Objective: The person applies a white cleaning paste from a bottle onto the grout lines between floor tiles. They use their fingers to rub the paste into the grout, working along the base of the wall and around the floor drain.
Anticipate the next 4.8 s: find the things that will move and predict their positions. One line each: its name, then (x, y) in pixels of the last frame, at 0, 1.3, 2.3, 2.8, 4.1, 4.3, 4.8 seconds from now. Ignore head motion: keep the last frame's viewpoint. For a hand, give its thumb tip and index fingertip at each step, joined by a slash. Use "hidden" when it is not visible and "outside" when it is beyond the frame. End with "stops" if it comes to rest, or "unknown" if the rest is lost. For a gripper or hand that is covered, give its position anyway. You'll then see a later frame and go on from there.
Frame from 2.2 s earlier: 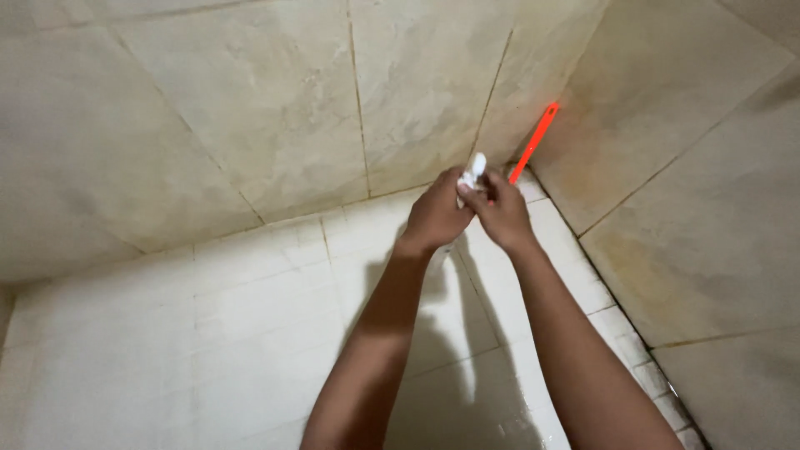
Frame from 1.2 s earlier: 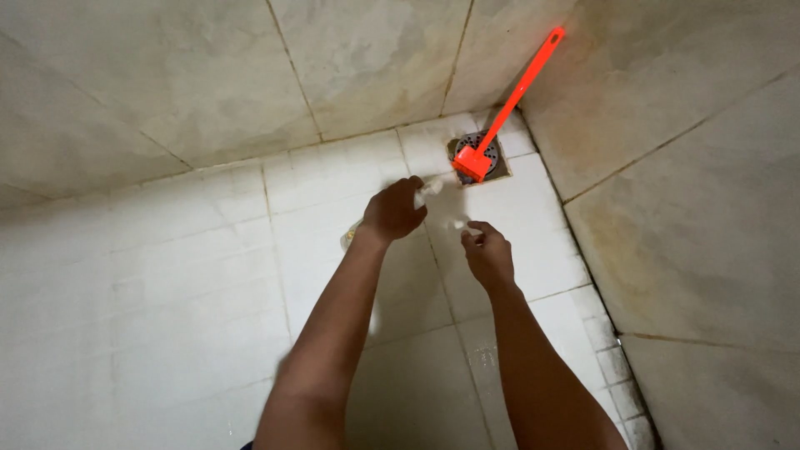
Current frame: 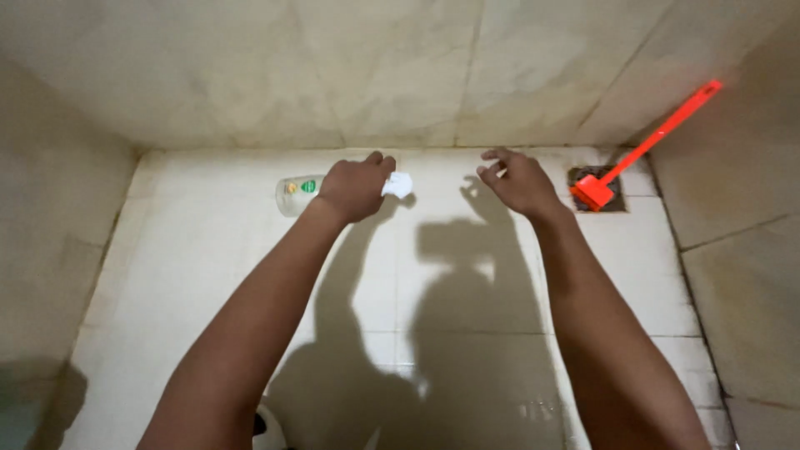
clear spray bottle with white trigger head: (338, 191) (305, 193) (241, 212) (203, 218) (226, 155) (241, 150) (213, 156)
left hand: (375, 190)/(381, 171) (320, 195)/(332, 161) (273, 200)/(277, 174) (247, 217)/(247, 190) (233, 129)/(215, 105) (253, 128)/(236, 97) (203, 128)/(188, 90)
right hand: (479, 171)/(485, 158) (359, 188)/(369, 149) (308, 196)/(334, 181) (311, 188)/(327, 188) (220, 177)/(225, 117) (232, 170)/(235, 117) (208, 172)/(209, 104)

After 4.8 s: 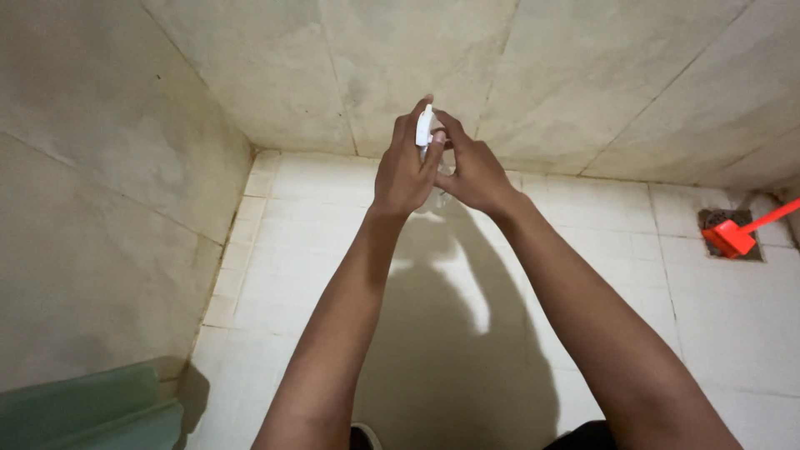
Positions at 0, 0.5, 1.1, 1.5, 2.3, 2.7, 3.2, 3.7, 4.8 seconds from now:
clear spray bottle with white trigger head: (432, 157) (446, 165) (463, 156) (475, 140) (461, 147) (464, 150) (473, 149) (481, 145) (481, 148)
left hand: (443, 133)/(429, 97) (428, 145)/(411, 115) (428, 157)/(428, 123) (432, 140)/(431, 103) (422, 147)/(422, 112) (421, 150)/(421, 114) (426, 155)/(423, 120) (417, 160)/(409, 124) (422, 167)/(416, 135)
right hand: (422, 172)/(433, 111) (438, 181)/(442, 123) (454, 169)/(446, 117) (459, 155)/(450, 95) (456, 158)/(443, 103) (451, 161)/(434, 111) (450, 157)/(438, 121) (458, 162)/(445, 127) (462, 163)/(447, 133)

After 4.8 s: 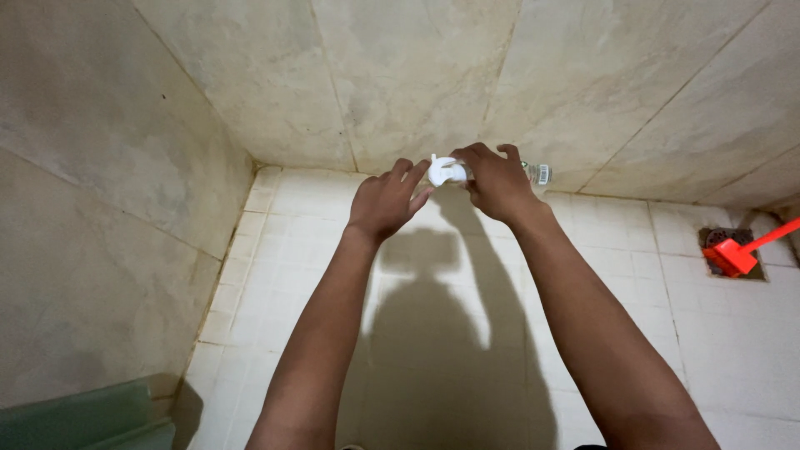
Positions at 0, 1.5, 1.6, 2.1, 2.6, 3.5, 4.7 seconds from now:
clear spray bottle with white trigger head: (488, 174) (481, 185) (482, 187) (490, 194) (480, 199) (481, 189) (478, 192)
left hand: (430, 191)/(424, 161) (429, 200)/(420, 170) (429, 202)/(421, 175) (419, 196)/(408, 180) (417, 198)/(406, 177) (422, 203)/(414, 178) (415, 199)/(401, 169)
right hand: (469, 188)/(454, 159) (459, 198)/(446, 171) (460, 200)/(449, 173) (471, 205)/(456, 177) (460, 212)/(446, 184) (458, 201)/(450, 170) (455, 204)/(443, 177)

